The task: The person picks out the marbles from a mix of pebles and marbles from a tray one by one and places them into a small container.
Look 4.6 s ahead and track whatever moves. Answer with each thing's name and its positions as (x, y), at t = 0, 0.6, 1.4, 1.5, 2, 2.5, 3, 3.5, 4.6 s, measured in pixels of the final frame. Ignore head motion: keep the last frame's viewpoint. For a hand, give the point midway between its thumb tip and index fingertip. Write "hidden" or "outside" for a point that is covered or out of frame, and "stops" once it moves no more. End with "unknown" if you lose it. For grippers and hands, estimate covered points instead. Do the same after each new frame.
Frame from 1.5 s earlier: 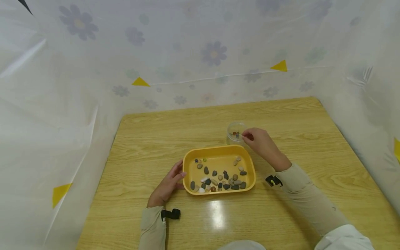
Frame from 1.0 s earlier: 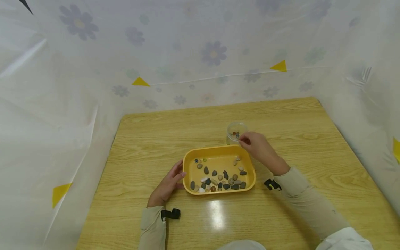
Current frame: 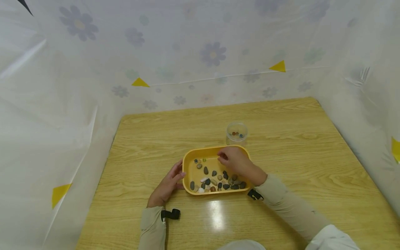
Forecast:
right hand: (220, 158) (208, 163) (207, 164) (207, 164) (206, 164) (207, 165) (207, 165) (208, 166) (222, 159)

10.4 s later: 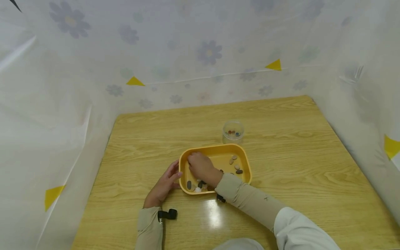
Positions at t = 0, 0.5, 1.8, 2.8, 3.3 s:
dark blue glass marble: hidden hidden (205, 156) (235, 148) (239, 139)
right hand: (192, 165) (191, 167) (206, 158) (235, 150) (240, 141)

